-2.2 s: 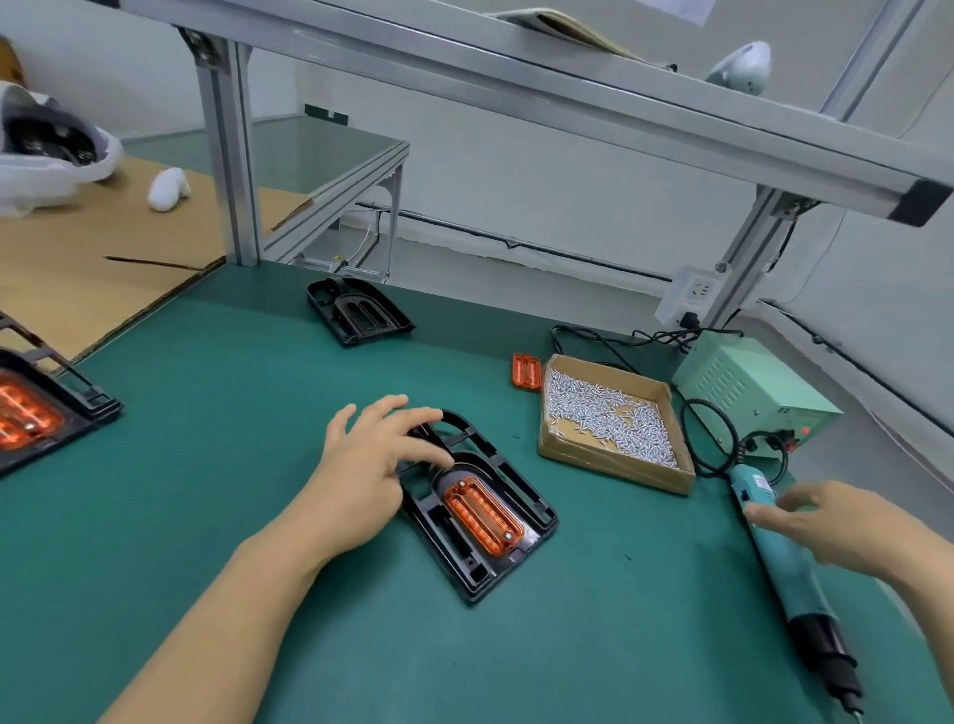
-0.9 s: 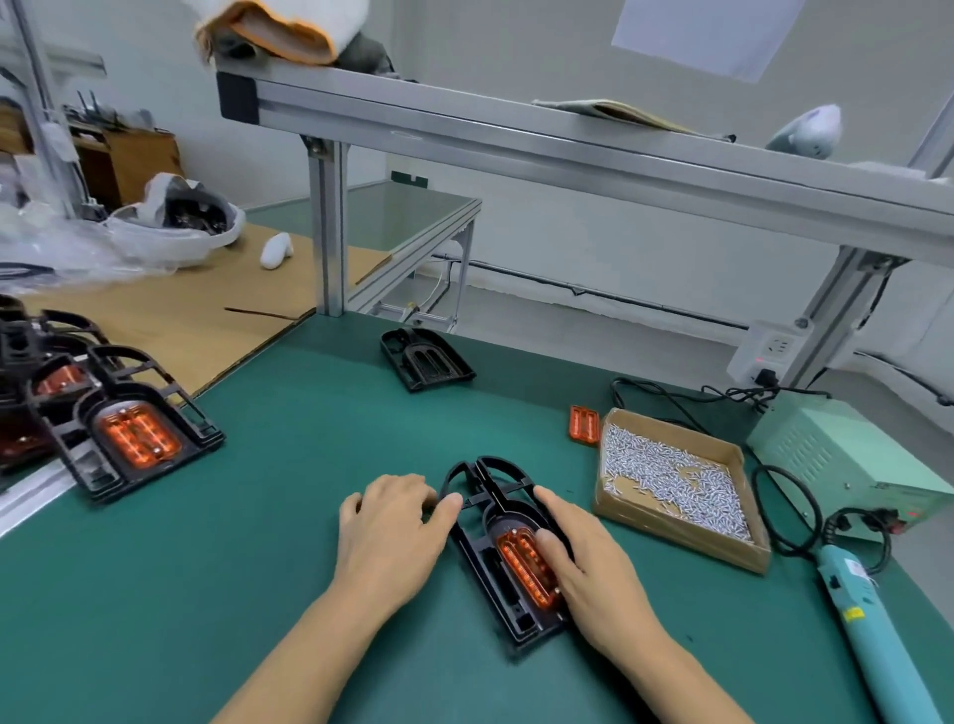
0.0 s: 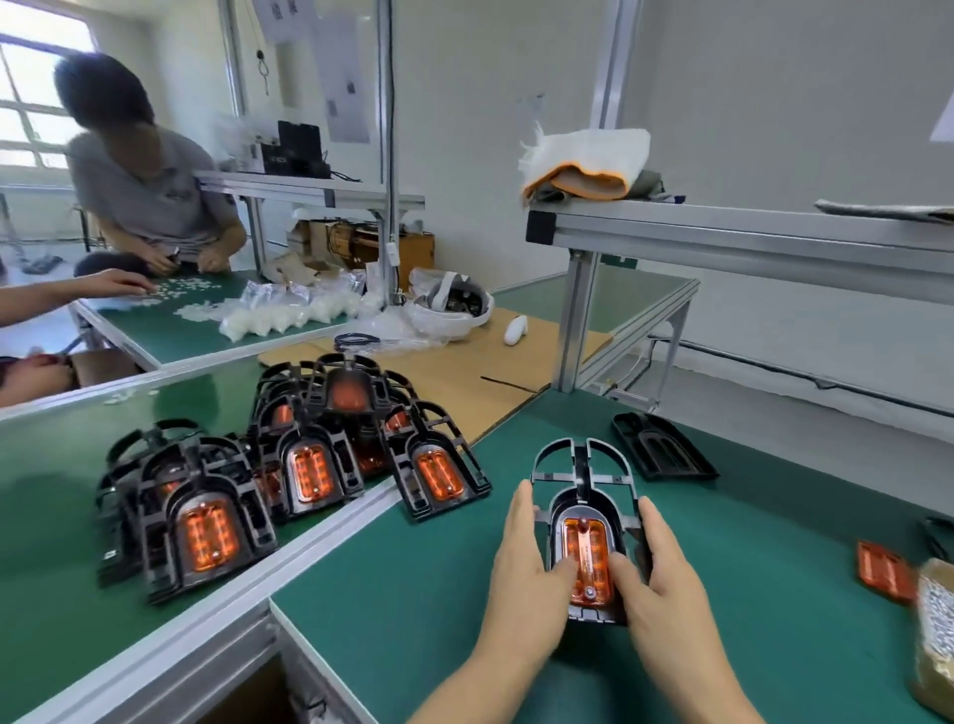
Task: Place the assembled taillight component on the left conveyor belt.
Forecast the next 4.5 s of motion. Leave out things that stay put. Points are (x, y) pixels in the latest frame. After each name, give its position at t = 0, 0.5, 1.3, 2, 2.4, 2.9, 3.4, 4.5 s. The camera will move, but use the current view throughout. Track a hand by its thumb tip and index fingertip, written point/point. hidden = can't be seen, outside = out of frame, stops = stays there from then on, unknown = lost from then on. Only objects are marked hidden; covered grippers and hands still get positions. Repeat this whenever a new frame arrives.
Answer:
black taillight assembly with orange reflector: (586, 537) (390, 452) (291, 372) (285, 395) (271, 406) stops
left hand: (568, 557)/(525, 471) (382, 466)/(343, 404) (273, 392)/(253, 360) (264, 409)/(272, 393) (267, 406)/(263, 392) (340, 399)/(331, 374) (366, 420)/(363, 391) (443, 428)/(452, 398)
right hand: (611, 555)/(632, 491) (436, 458)/(413, 410) (334, 388)/(335, 370) (334, 407)/(328, 371) (341, 420)/(326, 384) (369, 439)/(367, 393) (393, 469)/(399, 429) (460, 470)/(459, 433)

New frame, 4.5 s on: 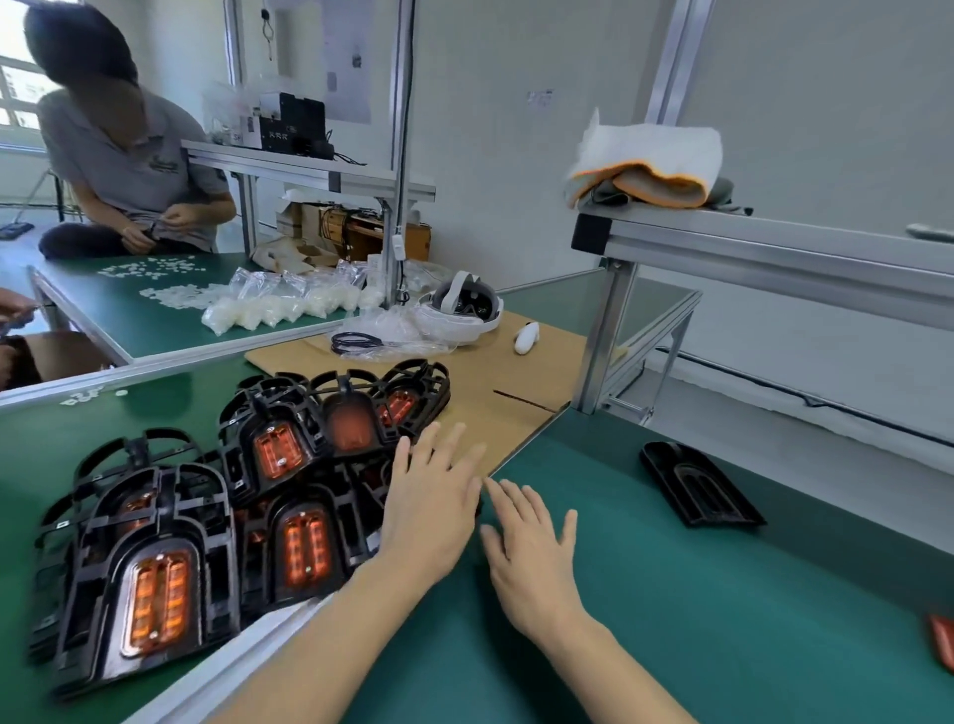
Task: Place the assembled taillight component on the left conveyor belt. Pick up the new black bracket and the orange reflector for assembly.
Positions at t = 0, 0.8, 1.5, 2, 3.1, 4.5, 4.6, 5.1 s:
black plastic bracket: (699, 485) (699, 485) (699, 485) (704, 471) outside outside outside outside
orange reflector: (944, 642) (944, 642) (944, 642) (944, 642) (944, 642) (944, 642) (939, 635) outside
left hand: (473, 466)/(482, 428) (674, 565)/(666, 520) (668, 560)/(659, 520) (670, 558)/(654, 511) (779, 677)/(756, 631) (824, 692)/(786, 648) (823, 690)/(785, 647) (838, 655)/(851, 623)
right hand: (490, 515)/(487, 468) (702, 553)/(713, 509) (674, 502)/(724, 479) (720, 494)/(722, 479) outside/(883, 719) outside outside outside

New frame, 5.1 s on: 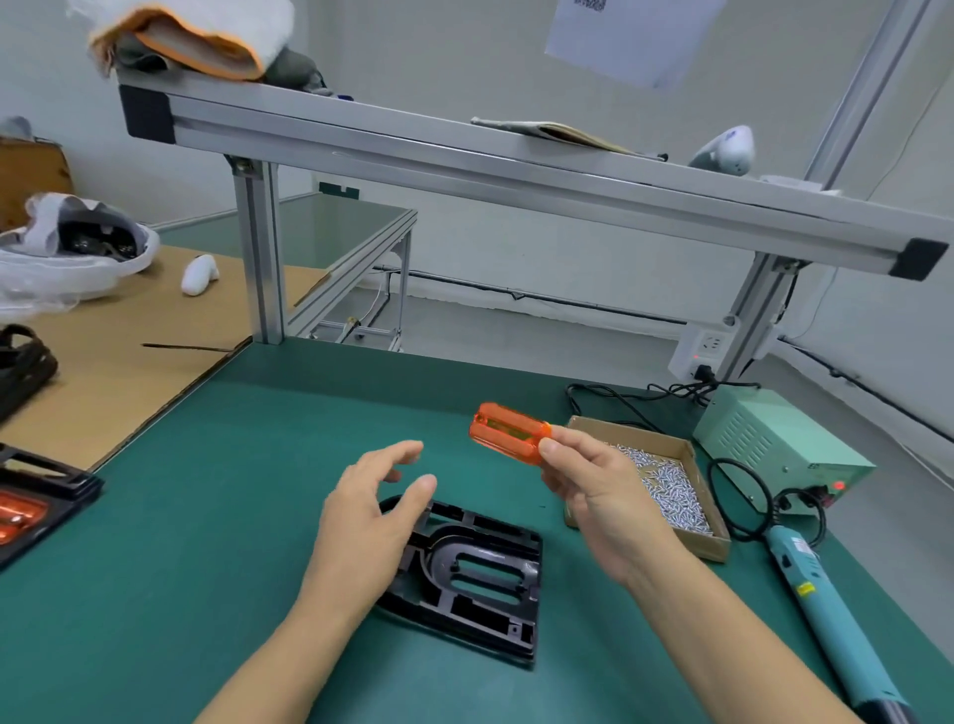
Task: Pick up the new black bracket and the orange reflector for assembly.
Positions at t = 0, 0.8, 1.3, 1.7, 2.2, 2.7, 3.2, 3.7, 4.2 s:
black plastic bracket: (456, 578) (456, 578) (456, 578) (456, 578) (456, 578) (458, 581) (460, 588) (467, 601) (469, 604)
orange reflector: (511, 433) (535, 502) (526, 512) (500, 503) (498, 496) (486, 568) (488, 576) (496, 590) (496, 592)
left hand: (427, 476)/(431, 449) (501, 511)/(503, 466) (541, 549)/(549, 482) (515, 537)/(516, 469) (462, 501)/(460, 443) (414, 524)/(438, 491) (457, 543)/(450, 508) (460, 548)/(450, 522) (453, 545)/(449, 522)
right hand: (534, 448)/(524, 437) (576, 511)/(561, 501) (557, 505)/(529, 497) (501, 562)/(507, 502) (513, 538)/(513, 494) (505, 591)/(501, 539) (498, 593)/(491, 547) (515, 612)/(513, 560) (512, 612)/(515, 570)

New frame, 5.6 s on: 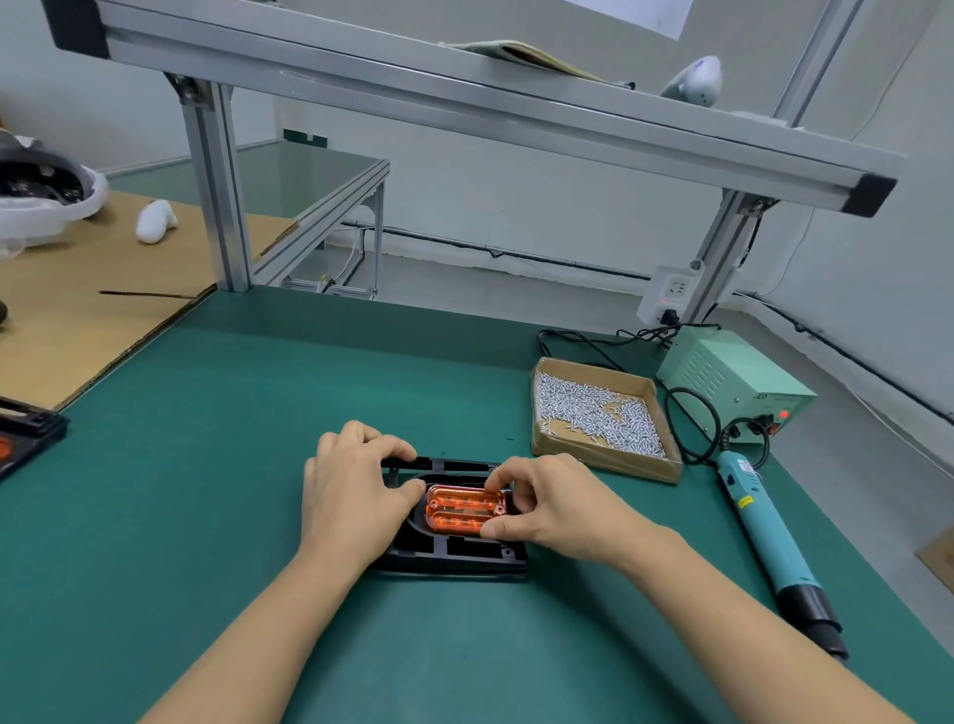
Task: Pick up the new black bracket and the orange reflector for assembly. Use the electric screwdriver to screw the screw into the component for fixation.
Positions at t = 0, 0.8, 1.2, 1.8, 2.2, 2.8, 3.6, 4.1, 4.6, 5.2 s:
teal electric screwdriver: (777, 549) (777, 549) (777, 549) (777, 549) (779, 544) (776, 548) (848, 427) (743, 376) stops
small silver screw: hidden hidden hidden hidden hidden hidden (553, 435) (527, 455) (525, 447) (516, 447)
left hand: (420, 470)/(417, 448) (436, 482)/(422, 451) (427, 485)/(421, 461) (562, 405)/(571, 411) (572, 421)/(577, 426) (564, 411)/(574, 419) (551, 441)/(565, 437) (528, 460)/(537, 448) (526, 458)/(536, 445) (515, 455)/(525, 447)
right hand: (475, 526)/(481, 485) (474, 523)/(474, 488) (648, 486)/(649, 449) (734, 523)/(767, 503) (734, 516)/(771, 491) (737, 517)/(768, 496) (795, 403)/(799, 376) (741, 323)/(736, 327) (743, 322)/(748, 343) (707, 329)/(725, 340)

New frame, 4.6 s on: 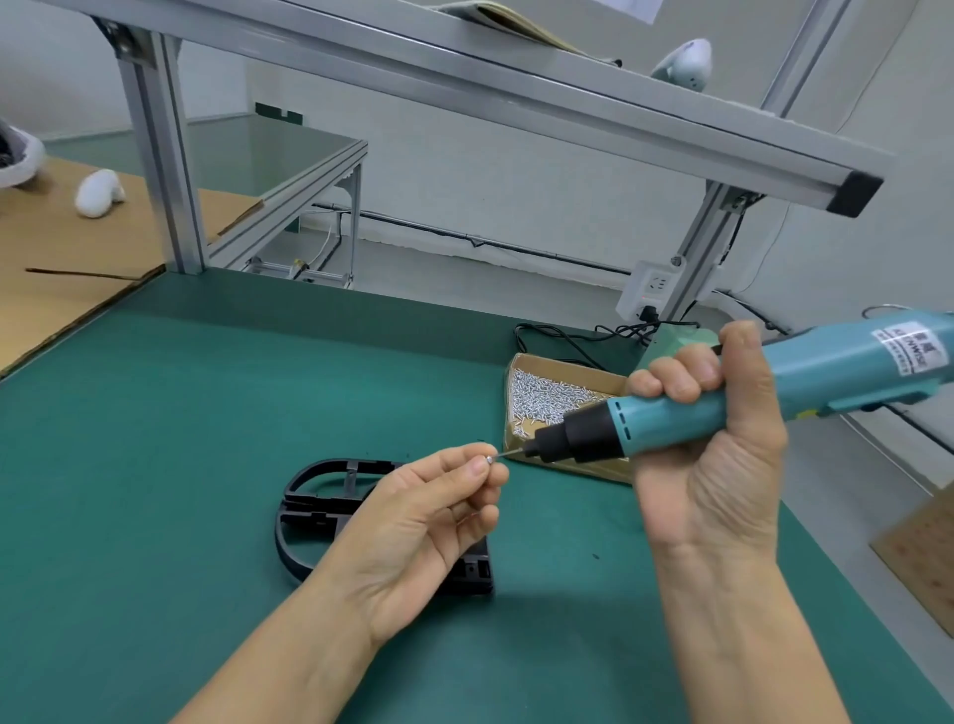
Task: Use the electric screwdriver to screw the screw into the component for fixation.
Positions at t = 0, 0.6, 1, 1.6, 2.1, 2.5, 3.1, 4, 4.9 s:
teal electric screwdriver: (745, 394) (740, 392) (746, 405) (635, 395) (585, 380) (517, 353) (544, 373) (785, 460) (780, 463)
small silver screw: (490, 458) (481, 458) (486, 460) (477, 515) (462, 519) (458, 522) (456, 522) hidden hidden
left hand: (491, 472)/(503, 456) (480, 467)/(492, 457) (481, 464)/(498, 454) (468, 603)/(483, 528) (463, 585)/(484, 522) (464, 583)/(486, 522) (464, 585)/(486, 524) (494, 584)/(492, 528) (523, 408)/(528, 415)
right hand: (733, 327)/(737, 350) (694, 333)/(712, 347) (697, 339)/(709, 351) (577, 358)/(598, 361) (532, 362)/(549, 361) (460, 368)/(468, 354) (476, 384)/(499, 382) (726, 400)/(737, 413) (695, 423)/(705, 428)

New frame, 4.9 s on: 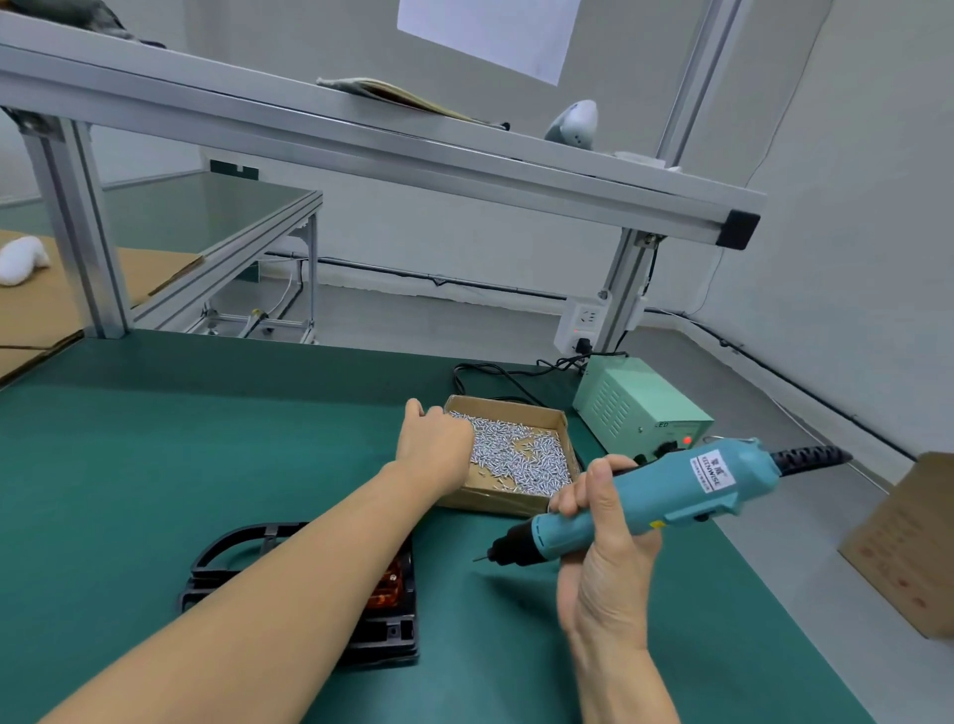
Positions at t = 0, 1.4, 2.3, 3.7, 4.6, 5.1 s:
teal electric screwdriver: (641, 500) (575, 468) (571, 474) (604, 462) (580, 462) hidden
small silver screw: hidden (362, 518) (388, 514) (353, 500) (358, 507) (361, 508)
left hand: (454, 452)/(461, 457) (362, 525)/(373, 510) (391, 533)/(398, 534) (353, 513)/(367, 499) (357, 516)/(373, 505) (359, 510)/(376, 508)
right hand: (589, 460)/(602, 464) (584, 418)/(568, 432) (582, 414)/(567, 444) (629, 402)/(611, 419) (591, 398)/(583, 429) unknown

